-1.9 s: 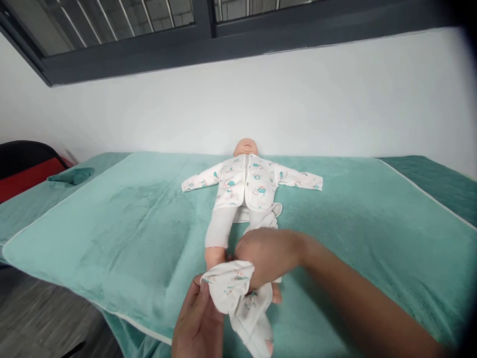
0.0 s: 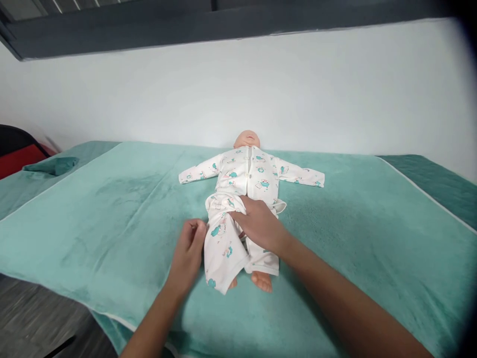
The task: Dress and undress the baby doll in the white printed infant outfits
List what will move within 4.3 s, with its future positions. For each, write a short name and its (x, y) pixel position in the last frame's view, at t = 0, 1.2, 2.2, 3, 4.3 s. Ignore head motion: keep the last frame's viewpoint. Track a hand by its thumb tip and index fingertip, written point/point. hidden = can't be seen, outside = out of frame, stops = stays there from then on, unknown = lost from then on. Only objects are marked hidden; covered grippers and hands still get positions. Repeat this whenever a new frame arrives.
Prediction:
white printed baby pants: (233, 244) (240, 236) (240, 233) (238, 243) (235, 241)
white printed baby shirt: (248, 173) (248, 173) (249, 174) (243, 172) (238, 158)
left hand: (205, 225)/(206, 230) (237, 283)/(219, 256) (214, 288)/(222, 269) (235, 196)/(236, 191) (210, 223)/(216, 217)
right hand: (234, 210)/(241, 216) (252, 213)/(252, 219) (263, 202)/(268, 201) (247, 205)/(253, 195) (267, 231)/(273, 220)

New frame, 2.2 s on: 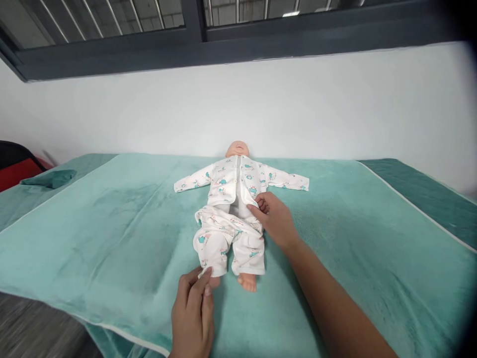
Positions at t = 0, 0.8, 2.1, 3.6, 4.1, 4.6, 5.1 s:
white printed baby pants: (231, 237) (230, 246) (226, 244) (228, 228) (228, 229) (230, 225) (228, 225)
white printed baby shirt: (238, 181) (231, 180) (224, 165) stops
left hand: (206, 289)/(213, 270) (226, 202)/(227, 198) (202, 228)/(209, 222) (210, 182)/(206, 185) (215, 184)/(212, 191) (214, 174)/(211, 181) (221, 172)/(216, 178)
right hand: (251, 206)/(256, 206) (237, 210)/(243, 201) (255, 232)/(260, 222) (256, 183)/(258, 189) (254, 183)/(256, 185) (249, 171)/(252, 174) (242, 171)/(241, 172)

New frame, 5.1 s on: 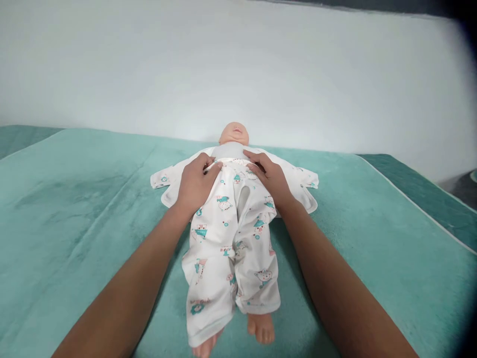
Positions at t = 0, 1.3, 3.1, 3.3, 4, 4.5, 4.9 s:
white printed baby pants: (230, 236) (232, 229) (238, 227) (234, 228) (238, 232) (237, 237) (239, 237)
left hand: (220, 164)/(212, 172) (212, 190)/(216, 185) (212, 190)/(216, 180) (212, 192)/(216, 183) (215, 193)/(218, 179) (212, 184)/(218, 182) (214, 186)/(219, 187)
right hand: (250, 165)/(246, 165) (260, 197)/(257, 203) (267, 180)/(264, 183) unknown

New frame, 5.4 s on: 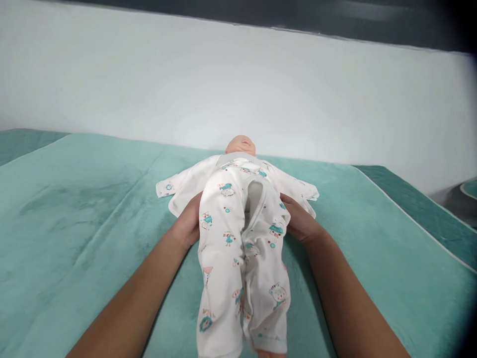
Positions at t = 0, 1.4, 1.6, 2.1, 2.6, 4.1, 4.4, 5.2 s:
white printed baby pants: (241, 247) (242, 241) (242, 240) (239, 239) (239, 240) (233, 236) (235, 235) (235, 240)
right hand: (264, 206)/(257, 193) (265, 195)/(260, 192) (265, 194)/(261, 190) (266, 196)/(261, 188) (265, 196)/(260, 190) (257, 175)/(257, 177) (252, 174)/(254, 174) (258, 176)/(258, 178)

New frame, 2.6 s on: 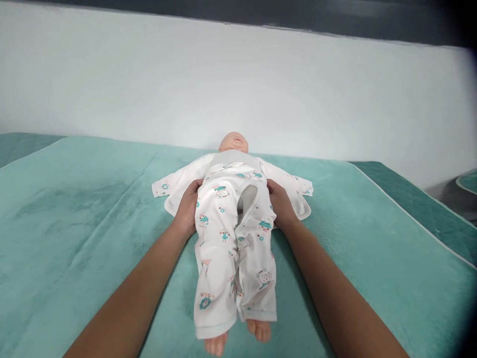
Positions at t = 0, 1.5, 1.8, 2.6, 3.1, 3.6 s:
white printed baby pants: (235, 238) (229, 234) (230, 233) (230, 238) (232, 229) (231, 226)
left hand: (214, 192)/(212, 184) (215, 160)/(218, 162) (226, 165)/(225, 166) (227, 169)/(230, 170) (216, 158)/(215, 161) (216, 158)/(216, 161)
right hand: (260, 193)/(255, 188) (252, 173)/(252, 175) (246, 172)/(248, 171) (253, 174)/(253, 176) (242, 161)/(243, 163) (240, 159)/(243, 162)

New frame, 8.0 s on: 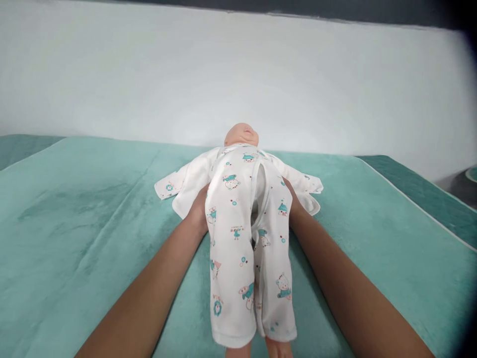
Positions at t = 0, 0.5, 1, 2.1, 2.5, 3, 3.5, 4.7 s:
white printed baby pants: (249, 231) (256, 239) (250, 238) (245, 231) (245, 236) (248, 238) (246, 250) (250, 240)
baby doll: (244, 183) (246, 185) (244, 187) (243, 188) (243, 198) stops
right hand: (265, 183)/(263, 180) (267, 182)/(272, 187) (266, 183)/(262, 181) (265, 185)/(260, 174) (278, 235)/(272, 220) (274, 357)/(256, 339) outside outside/(300, 357)

